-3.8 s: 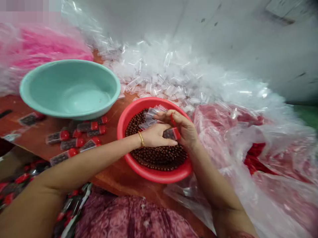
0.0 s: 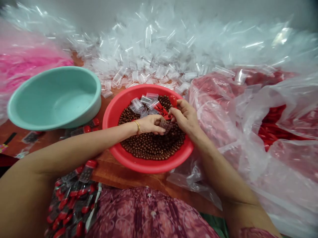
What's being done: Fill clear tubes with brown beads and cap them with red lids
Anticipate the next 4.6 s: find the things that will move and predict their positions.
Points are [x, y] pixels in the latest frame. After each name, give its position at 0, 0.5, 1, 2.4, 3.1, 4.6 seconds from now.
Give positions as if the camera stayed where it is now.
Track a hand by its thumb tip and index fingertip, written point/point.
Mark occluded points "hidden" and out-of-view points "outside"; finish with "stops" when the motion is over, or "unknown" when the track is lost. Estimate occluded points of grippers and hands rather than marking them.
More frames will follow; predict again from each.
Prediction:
clear plastic tube: [165, 125] [144, 122] [139, 125] [130, 116] [127, 119] [71, 140]
red plastic lid: [173, 102] [164, 106] [152, 119] [138, 109] [135, 114] [80, 136]
left hand: [166, 133]/[165, 127] [157, 128]/[157, 122] [155, 132]/[156, 126] [152, 121]/[153, 114] [152, 125]/[150, 119] [89, 139]/[84, 142]
right hand: [171, 109]/[168, 106] [164, 115]/[163, 110] [154, 128]/[155, 119] [151, 105]/[153, 105] [154, 122]/[145, 108] [164, 116]/[163, 115]

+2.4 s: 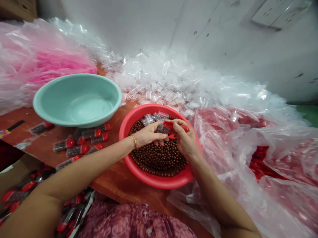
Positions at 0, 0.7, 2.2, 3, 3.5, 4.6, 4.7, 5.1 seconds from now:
clear plastic tube: [162, 130] [160, 131] [97, 139] [48, 163] stops
red plastic lid: [169, 125] [166, 129] [105, 137] [61, 157] stops
clear plastic tube: hidden hidden [162, 130] [166, 127] hidden [166, 139] [164, 138] [164, 136]
red plastic lid: hidden hidden [171, 133] [171, 127] [172, 126] [179, 131] [178, 133] [179, 141]
left hand: [170, 137]/[169, 131] [169, 141]/[166, 134] [107, 142]/[102, 143] [159, 134]/[160, 131] [160, 149]/[158, 151] [167, 145]/[168, 141] [166, 144]/[168, 139] [166, 143]/[171, 137]
right hand: [172, 123]/[171, 123] [170, 138]/[165, 124] [174, 134]/[172, 133] [173, 132]/[172, 131] [175, 130]/[174, 130] [172, 137]/[168, 132] [170, 137]/[166, 133] [169, 137]/[164, 134]

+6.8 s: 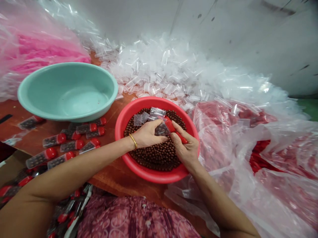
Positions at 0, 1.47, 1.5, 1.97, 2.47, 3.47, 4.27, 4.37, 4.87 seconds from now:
clear plastic tube: [162, 130] [162, 145] [161, 146] [132, 135] [61, 162] hidden hidden hidden hidden
red plastic lid: [169, 126] [168, 144] [167, 145] [141, 132] [70, 157] hidden hidden hidden hidden
clear plastic tube: hidden hidden hidden [151, 128] [151, 128] hidden [168, 133] [165, 130] [164, 128]
red plastic lid: hidden hidden hidden [173, 121] [167, 120] [172, 111] [185, 109] [184, 109] [185, 117]
left hand: [170, 139]/[167, 132] [160, 149]/[161, 143] [160, 150]/[160, 143] [137, 140]/[131, 139] unknown
right hand: [171, 135]/[169, 121] [165, 123]/[155, 118] [164, 124]/[155, 119] [175, 113]/[164, 116] [167, 126]/[168, 125] [175, 118]/[172, 117] [181, 117]/[180, 116] stops

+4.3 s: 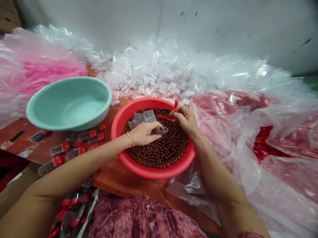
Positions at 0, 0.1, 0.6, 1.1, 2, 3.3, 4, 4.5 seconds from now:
clear plastic tube: [160, 130] [157, 128] [156, 126] [154, 124] [149, 115] [153, 124] [153, 124] [155, 127]
red plastic lid: [175, 106] [175, 106] [175, 113] [165, 124] hidden [158, 120] [159, 118] [160, 125]
left hand: [160, 136]/[163, 130] [158, 135]/[162, 129] [158, 133]/[158, 131] [158, 131]/[161, 125] [155, 120]/[154, 117] [160, 131]/[158, 127] [161, 132]/[160, 124] [160, 135]/[159, 132]
right hand: [173, 113]/[173, 113] [173, 114]/[173, 113] [171, 115]/[173, 112] [168, 124]/[168, 121] [154, 134]/[155, 132] [160, 120]/[152, 119] [164, 125]/[152, 113] [162, 124]/[154, 119]

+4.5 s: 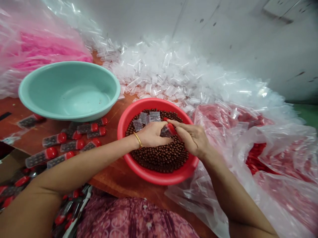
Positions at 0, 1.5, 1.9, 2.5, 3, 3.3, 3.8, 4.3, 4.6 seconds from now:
clear plastic tube: [166, 131] [76, 145] hidden hidden hidden hidden hidden hidden hidden
red plastic lid: [171, 129] [87, 144] hidden hidden hidden hidden hidden hidden hidden
clear plastic tube: hidden [148, 136] [153, 138] [155, 141] [161, 131] [166, 129] [169, 127] [169, 130] [169, 126]
red plastic lid: hidden [169, 121] [176, 119] [179, 117] [181, 115] [184, 114] [185, 115] [183, 125] [187, 125]
left hand: [170, 140]/[168, 136] [90, 145]/[88, 140] [160, 136]/[151, 132] [157, 146]/[154, 149] [168, 135]/[164, 133] [170, 137]/[171, 130] [177, 136]/[173, 129] [171, 137]/[170, 136] [177, 134]/[172, 132]
right hand: [176, 129]/[165, 122] [174, 125]/[172, 123] [177, 123]/[173, 123] [178, 121]/[178, 123] [180, 120]/[179, 121] [182, 120]/[180, 120] [182, 117]/[180, 120] [175, 129]/[174, 129] [180, 130]/[179, 128]

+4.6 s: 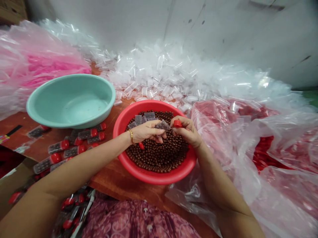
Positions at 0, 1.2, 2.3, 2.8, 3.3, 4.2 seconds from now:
clear plastic tube: [162, 126] [163, 139] [69, 152] hidden hidden hidden
red plastic lid: [177, 124] [168, 138] [82, 150] hidden hidden hidden
clear plastic tube: [132, 126] [132, 126] [132, 126] [140, 125] [150, 127] [168, 131]
red plastic lid: [141, 145] hidden [137, 142] [168, 126] [174, 120] [182, 117]
left hand: [168, 133]/[165, 131] [165, 147]/[162, 145] [74, 150]/[74, 149] [145, 126]/[137, 124] [141, 145]/[138, 145] [171, 137]/[172, 134]
right hand: [172, 129]/[172, 127] [173, 107]/[153, 108] [139, 142]/[138, 139] [163, 130]/[166, 129] [168, 124]/[171, 123] [175, 118]/[178, 119]

